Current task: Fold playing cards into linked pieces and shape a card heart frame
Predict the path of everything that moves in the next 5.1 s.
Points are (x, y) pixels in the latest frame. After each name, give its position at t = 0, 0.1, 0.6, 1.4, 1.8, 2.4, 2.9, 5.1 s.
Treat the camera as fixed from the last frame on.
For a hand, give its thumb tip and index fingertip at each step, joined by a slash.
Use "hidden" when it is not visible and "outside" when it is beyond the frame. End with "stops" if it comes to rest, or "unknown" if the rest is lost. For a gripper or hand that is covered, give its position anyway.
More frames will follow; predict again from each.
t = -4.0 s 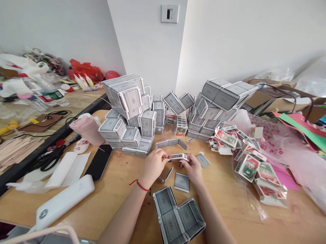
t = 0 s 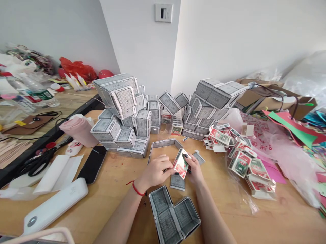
red and green playing card box: (181, 163) (181, 163) (180, 161) (181, 151) (181, 154) (179, 155) (180, 155) (175, 160)
left hand: (176, 170)/(170, 174) (175, 169)/(170, 174) (172, 165)/(169, 170) (163, 155)/(162, 161) (169, 163)/(166, 172) (170, 162)/(167, 163) (172, 161)/(171, 166) (168, 162)/(171, 162)
right hand: (184, 157)/(182, 156) (185, 157)/(183, 156) (184, 155)/(184, 159) (186, 153)/(185, 155) (186, 153)/(184, 157) (185, 154)/(185, 159) (187, 154)/(185, 155) (246, 136)/(245, 132)

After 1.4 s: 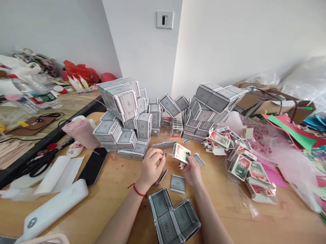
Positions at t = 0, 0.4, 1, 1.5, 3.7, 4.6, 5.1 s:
red and green playing card box: (181, 153) (181, 156) (179, 158) (180, 157) (175, 162) (170, 162) (178, 151)
left hand: (163, 157)/(163, 163) (169, 166)/(166, 174) (170, 164)/(168, 165) (173, 164)/(171, 168) (169, 164)/(172, 164) (163, 156)/(164, 160) (170, 150)/(174, 140)
right hand: (187, 156)/(185, 157) (186, 155)/(185, 160) (186, 156)/(185, 161) (187, 156)/(185, 158) (245, 139)/(244, 135) (173, 170)/(168, 157) (177, 162)/(174, 141)

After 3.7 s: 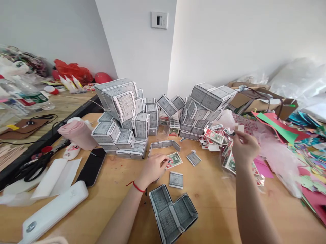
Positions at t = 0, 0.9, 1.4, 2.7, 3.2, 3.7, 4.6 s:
red and green playing card box: (173, 160) (168, 160) (176, 149) (185, 158) stops
left hand: (167, 162)/(170, 162) (162, 154)/(162, 158) (169, 148)/(172, 139) (178, 159)/(183, 149) (182, 159)/(184, 155) (184, 161)/(179, 159) (185, 161)/(187, 159)
right hand: (237, 136)/(236, 132) (171, 168)/(166, 156) (176, 159)/(172, 140) (184, 166)/(178, 148) (186, 164)/(179, 150) (185, 165)/(178, 152) (185, 164)/(180, 147)

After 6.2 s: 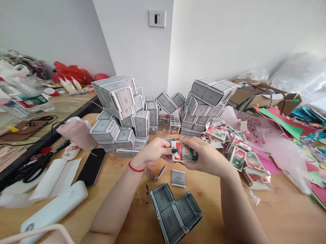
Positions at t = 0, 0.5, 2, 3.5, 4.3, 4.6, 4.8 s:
red and green playing card box: (185, 152) (182, 149) (179, 143) (183, 137) (186, 140) (184, 136) (184, 135)
left hand: (180, 153)/(176, 156) (175, 149)/(174, 153) (175, 143)/(180, 140) (174, 143)/(179, 136) (174, 147)/(179, 144) (172, 142)/(176, 139) (173, 141)/(177, 138)
right hand: (185, 161)/(178, 142) (177, 165)/(176, 140) (186, 143)/(180, 130) (191, 146)/(186, 129) (193, 155)/(189, 130) (189, 149)/(188, 128) (188, 149)/(188, 128)

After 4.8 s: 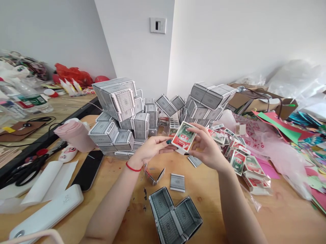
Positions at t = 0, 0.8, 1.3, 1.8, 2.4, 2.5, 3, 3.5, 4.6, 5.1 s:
red and green playing card box: (184, 138) (181, 134) (180, 135) (177, 140) (177, 142) (177, 142) (176, 141) (179, 139) (196, 131) (245, 128)
deck of playing cards: hidden hidden hidden (175, 150) (170, 156) (170, 156) (170, 156) (170, 156) (170, 156) (173, 155)
left hand: (172, 144)/(177, 141) (172, 141)/(175, 139) (174, 142)/(173, 132) (173, 148)/(173, 139) (170, 150)/(173, 144) (170, 150)/(173, 144) (169, 152)/(172, 139) (169, 153)/(170, 147) (169, 155)/(173, 149) (170, 155)/(170, 155)
right hand: (188, 152)/(188, 131) (186, 149)/(191, 122) (186, 143)/(189, 124) (182, 148)/(183, 132) (180, 148)/(182, 141) (180, 148)/(182, 141) (181, 145)/(184, 139) (184, 142)/(190, 136) (202, 131)/(198, 132) (250, 132)/(257, 132)

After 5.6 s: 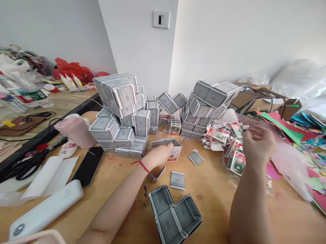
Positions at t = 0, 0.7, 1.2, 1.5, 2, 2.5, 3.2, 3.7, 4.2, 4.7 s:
deck of playing cards: (174, 154) (172, 151) (193, 134) (185, 142) stops
single playing card with colorful face: hidden hidden hidden hidden (193, 140) (193, 140) (192, 141) (191, 138) (188, 149) (188, 150)
left hand: (169, 154)/(170, 152) (167, 153)/(170, 152) (169, 143)/(171, 129) (165, 145)/(169, 142) (163, 145)/(167, 144) (160, 143)/(163, 141) (162, 143)/(170, 138) (164, 145)/(170, 142) stops
right hand: (247, 131)/(255, 126) (175, 156)/(171, 152) (195, 135)/(197, 137) (187, 142)/(187, 146) (197, 139)/(197, 144) (197, 141)/(197, 145) (198, 144)/(198, 145) (198, 137)/(201, 139) (192, 152)/(195, 146) (191, 154)/(192, 154)

